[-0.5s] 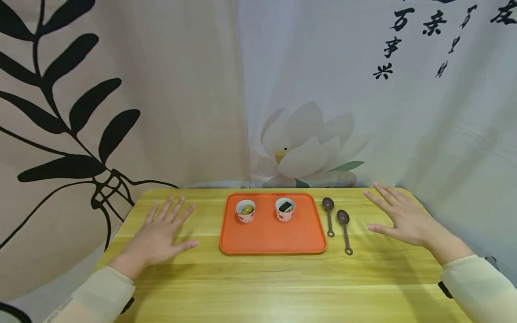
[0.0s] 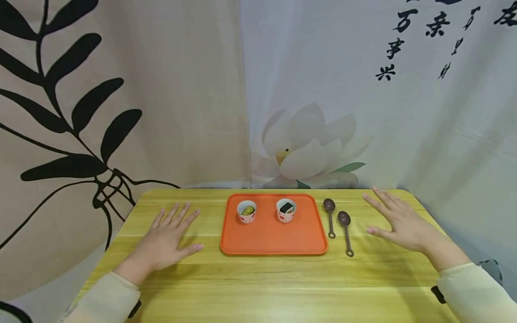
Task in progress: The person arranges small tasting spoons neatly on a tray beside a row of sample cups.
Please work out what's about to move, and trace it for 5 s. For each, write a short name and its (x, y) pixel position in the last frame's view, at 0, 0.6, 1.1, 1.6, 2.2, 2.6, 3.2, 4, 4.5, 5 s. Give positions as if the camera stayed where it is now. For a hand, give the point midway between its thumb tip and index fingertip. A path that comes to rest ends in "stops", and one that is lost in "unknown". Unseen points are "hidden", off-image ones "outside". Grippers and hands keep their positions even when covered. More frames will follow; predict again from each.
left hand: (197, 226) (202, 226) (207, 227) (215, 229) unknown
right hand: (360, 212) (355, 214) (344, 218) (336, 219) (328, 221) (323, 222) (314, 227) (311, 233) stops

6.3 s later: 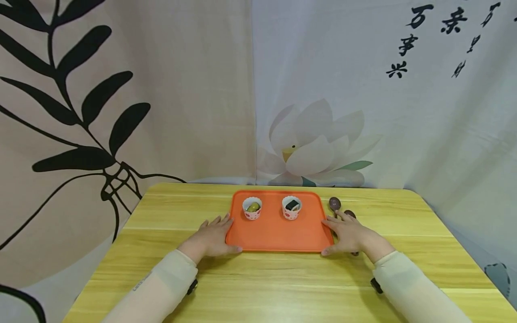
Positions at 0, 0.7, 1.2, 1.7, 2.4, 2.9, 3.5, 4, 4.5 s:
right hand: (316, 235) (318, 237) (322, 235) (329, 233) (340, 229) (348, 228) (349, 231) (348, 233) (346, 235)

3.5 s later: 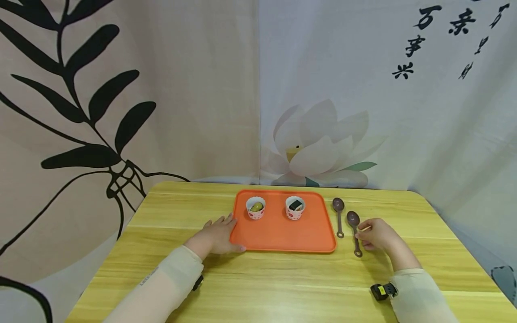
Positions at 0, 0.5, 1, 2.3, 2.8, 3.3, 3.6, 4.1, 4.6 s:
small brown spoon: (355, 233) (355, 233) (354, 233) (358, 233) (359, 229) (359, 225) (357, 222) (350, 216) (340, 213)
right hand: (352, 232) (351, 234) (350, 236) (352, 235) (353, 232) (353, 227) (351, 224) (344, 219) (334, 215)

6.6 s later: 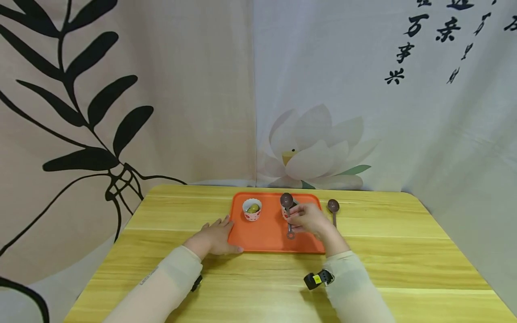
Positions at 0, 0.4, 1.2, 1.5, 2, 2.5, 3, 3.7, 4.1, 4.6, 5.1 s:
small brown spoon: (288, 215) (281, 217) (274, 221) (272, 222) stops
right hand: (283, 216) (275, 218) (269, 221) (267, 223) (265, 226) (265, 226) (266, 226) (266, 225) (267, 226) (270, 224) (272, 221)

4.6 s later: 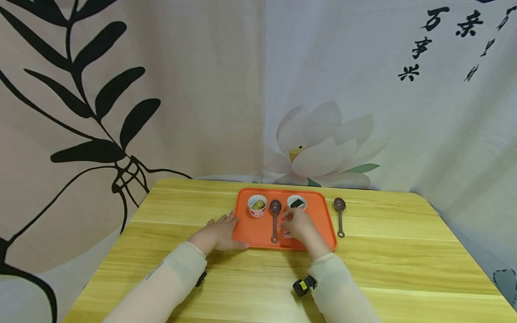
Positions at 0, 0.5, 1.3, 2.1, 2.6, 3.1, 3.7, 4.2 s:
right hand: (275, 222) (277, 219) (292, 215) (316, 211) (326, 211) (331, 211) (336, 214) (337, 216)

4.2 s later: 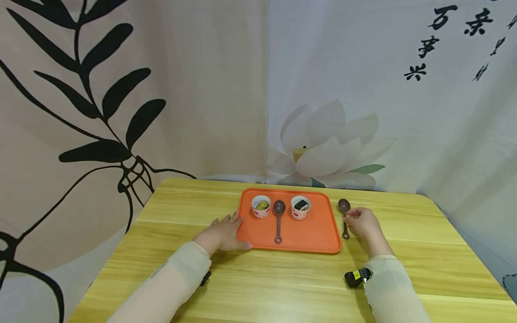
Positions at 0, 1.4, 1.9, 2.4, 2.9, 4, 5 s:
small brown spoon: (345, 219) (345, 219) (346, 221) (348, 224) (349, 224) (340, 218) (328, 222)
right hand: (341, 217) (340, 220) (342, 223) (343, 225) (344, 225) (335, 219) (323, 220)

